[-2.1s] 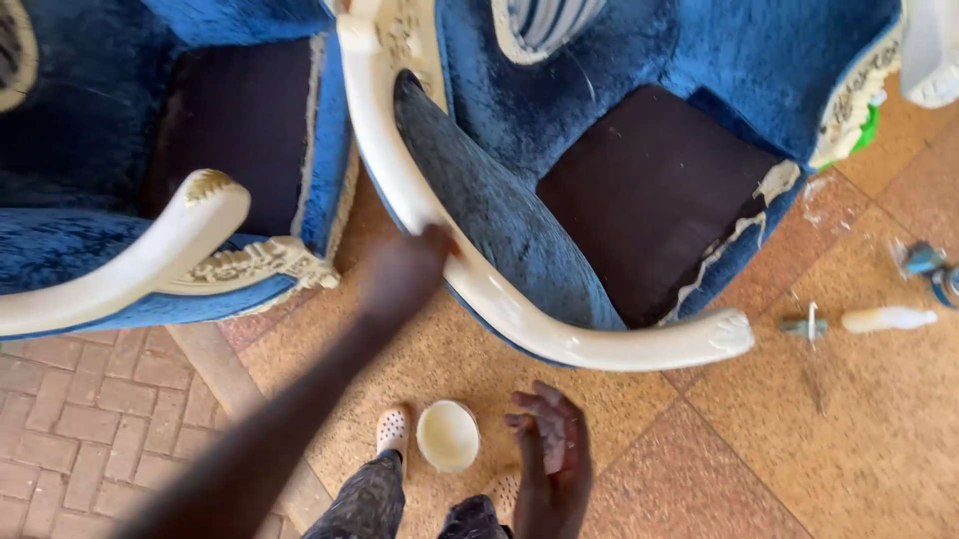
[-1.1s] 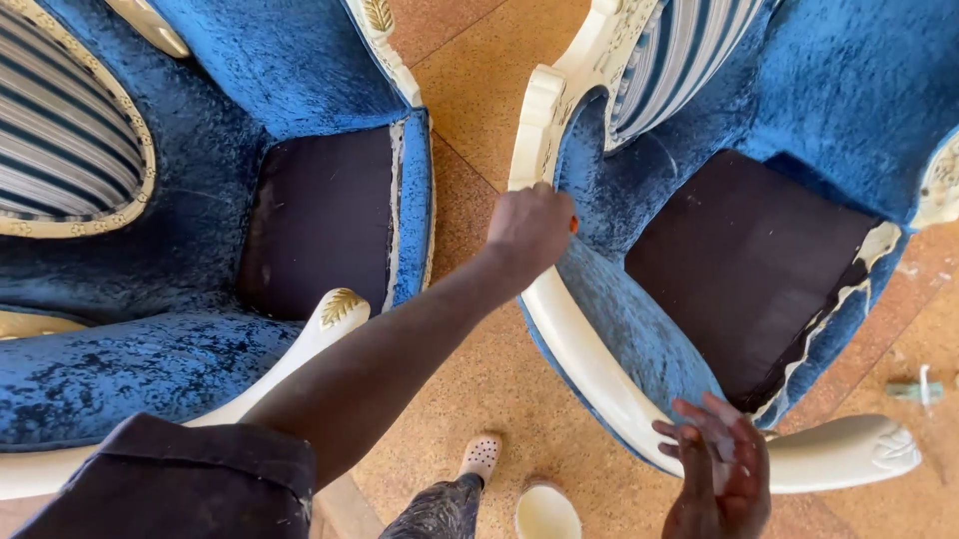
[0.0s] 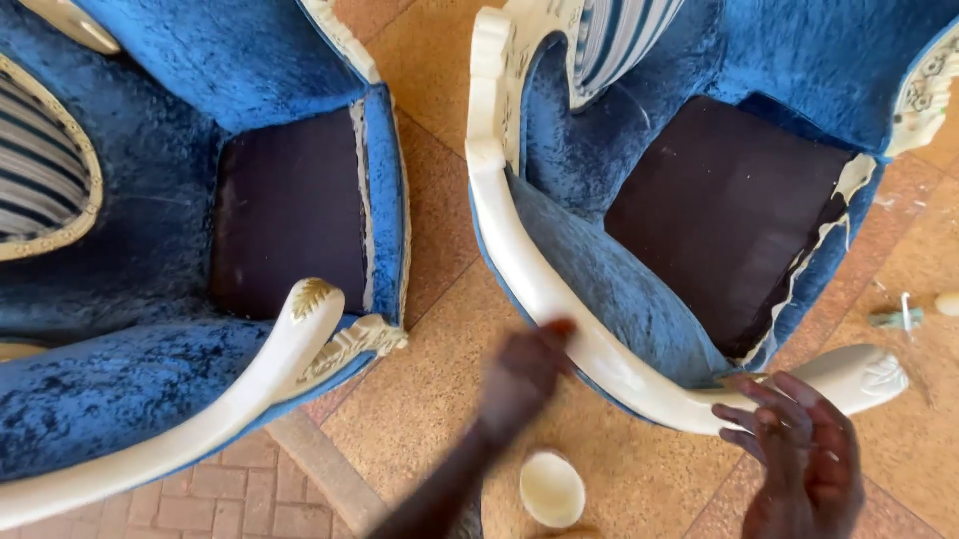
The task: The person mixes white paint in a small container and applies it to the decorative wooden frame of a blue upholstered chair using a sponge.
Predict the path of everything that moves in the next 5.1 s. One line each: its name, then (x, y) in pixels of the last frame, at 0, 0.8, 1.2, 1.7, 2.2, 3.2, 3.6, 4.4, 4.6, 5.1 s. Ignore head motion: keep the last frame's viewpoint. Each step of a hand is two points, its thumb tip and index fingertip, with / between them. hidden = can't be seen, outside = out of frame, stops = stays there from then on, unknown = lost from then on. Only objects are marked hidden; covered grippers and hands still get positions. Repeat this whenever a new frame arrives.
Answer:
orange cloth-wrapped paint sponge: (559, 329) (527, 264) (511, 232) (477, 229) (483, 173) (446, 138) (465, 185) (464, 167) (424, 145) (436, 163)
left hand: (552, 351)/(571, 339) (679, 464)/(673, 446) (508, 233)/(504, 225) (474, 230)/(479, 216) (474, 177)/(476, 172) (443, 133)/(451, 123) (466, 181)/(474, 174) (453, 174)/(451, 172) (418, 160)/(431, 138) (422, 195)/(438, 173)
right hand: (770, 411)/(786, 389) (845, 519)/(849, 478) (740, 450)/(742, 411) (663, 410)/(669, 376) (562, 348)/(575, 315) (485, 252)/(502, 214) (504, 157)/(527, 134) (510, 160)/(532, 145) (520, 171)/(540, 151) (517, 176)/(537, 162)

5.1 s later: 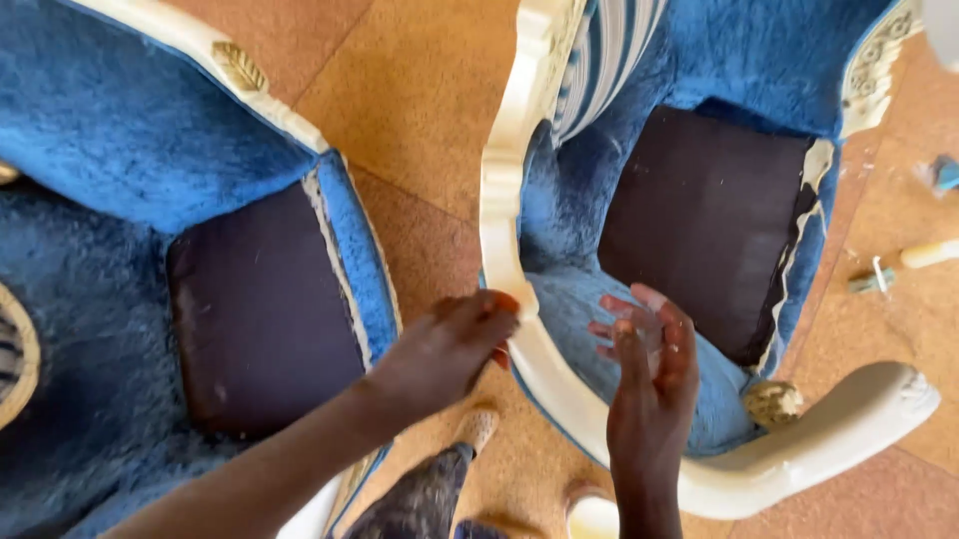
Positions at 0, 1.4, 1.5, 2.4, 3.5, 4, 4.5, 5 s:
orange cloth-wrapped paint sponge: (505, 308) (573, 415) (707, 526) outside hidden hidden (506, 511) (405, 300)
left hand: (495, 349)/(513, 323) (585, 437)/(595, 426) outside/(716, 536) outside (598, 497)/(592, 499) unknown
right hand: (626, 327)/(634, 296) (811, 480)/(821, 436) (790, 536)/(778, 487) outside outside unknown

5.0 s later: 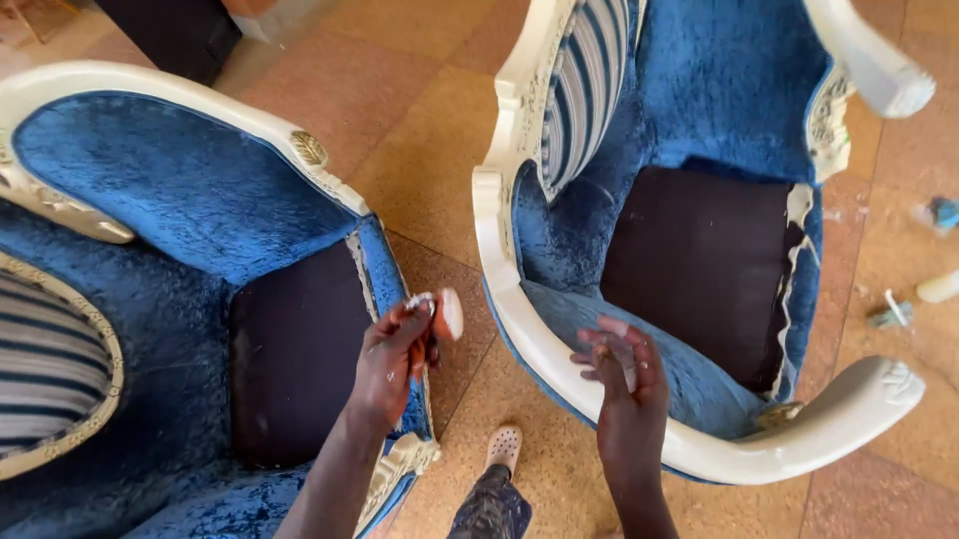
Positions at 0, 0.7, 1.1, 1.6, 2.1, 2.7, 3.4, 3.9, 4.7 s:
orange cloth-wrapped paint sponge: (442, 316) (462, 243) (465, 203) (476, 223) (475, 196) (467, 198) (457, 195) (476, 184) (485, 178)
left hand: (422, 308)/(436, 313) (472, 278)/(478, 257) (484, 218)/(482, 202) (493, 248)/(491, 232) (504, 234)/(491, 215) (476, 203)/(470, 200) (461, 180)/(455, 190) (477, 172)/(473, 182) (493, 172)/(489, 183)
right hand: (602, 354)/(602, 322) (560, 246)/(556, 232) (552, 246)/(546, 234) (557, 244)/(548, 232) (546, 233)/(540, 224) (543, 226)/(537, 216) (534, 193)/(533, 181) (536, 179)/(532, 167) (559, 179)/(558, 169)

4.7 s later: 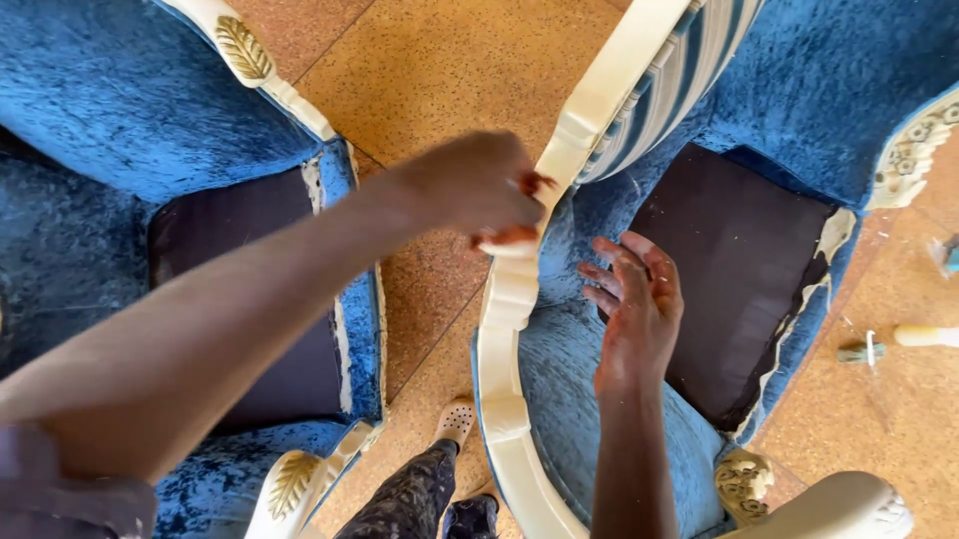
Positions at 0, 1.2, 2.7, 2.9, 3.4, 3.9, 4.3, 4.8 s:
orange cloth-wrapped paint sponge: (512, 235) (488, 300) (457, 325) (483, 313) (497, 296) (494, 350) (481, 359) (496, 366)
left hand: (527, 233)/(515, 242) (479, 307)/(487, 301) (460, 330)/(452, 325) (495, 334)/(492, 322) (505, 338)/(501, 311) (496, 342)/(505, 333) (490, 363)/(496, 354) (510, 380)/(504, 356)
right hand: (621, 268)/(620, 240) (576, 201)/(568, 175) (698, 343)/(688, 311) (682, 362)/(669, 331) (682, 382)/(658, 342) (656, 373)/(637, 339) (620, 355)/(602, 319) (615, 346)/(598, 317)

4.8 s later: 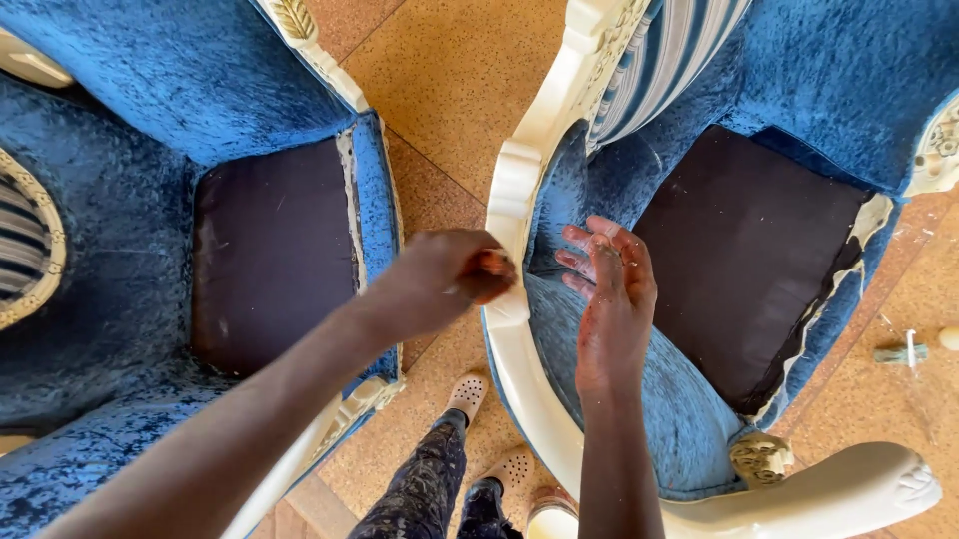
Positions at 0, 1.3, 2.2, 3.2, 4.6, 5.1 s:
orange cloth-wrapped paint sponge: (493, 268) (537, 315) (440, 294) (467, 288) (440, 319) (458, 307)
left hand: (505, 280)/(502, 262) (522, 318)/(516, 315) (431, 296)/(454, 305) (466, 305)/(478, 302) (421, 310)/(428, 314) (444, 306)/(458, 298)
right hand: (604, 237)/(592, 219) (595, 279)/(589, 258) (557, 261)/(556, 232) (515, 256)/(521, 226) (452, 386)/(460, 352) (499, 384)/(485, 349)

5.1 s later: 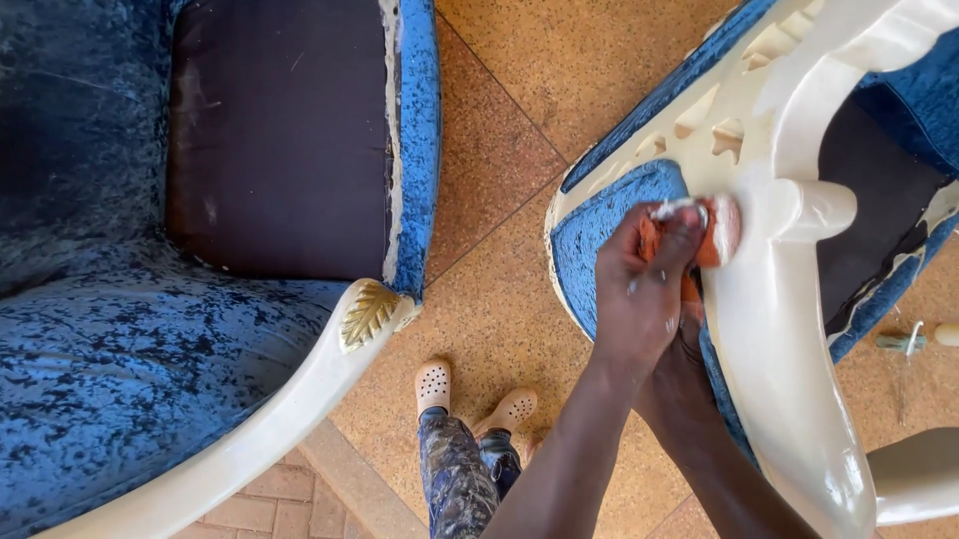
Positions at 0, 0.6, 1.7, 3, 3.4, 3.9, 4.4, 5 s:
orange cloth-wrapped paint sponge: (707, 232) (696, 215) (640, 310) (687, 244) (704, 321) (694, 302) (707, 346) (736, 343)
left hand: (692, 228)/(698, 222) (677, 208)/(681, 194) (597, 298)/(615, 291) (660, 215)/(675, 252) (659, 287)/(692, 315) (658, 277)/(677, 295) (678, 323)/(698, 359) (734, 347)/(730, 338)
right hand: (637, 339)/(636, 295) (627, 338)/(634, 294) (703, 319)/(666, 295) (669, 314)/(673, 309) (673, 315)/(668, 304) (688, 347)/(683, 331) (672, 361)/(672, 333) (720, 361)/(681, 312)

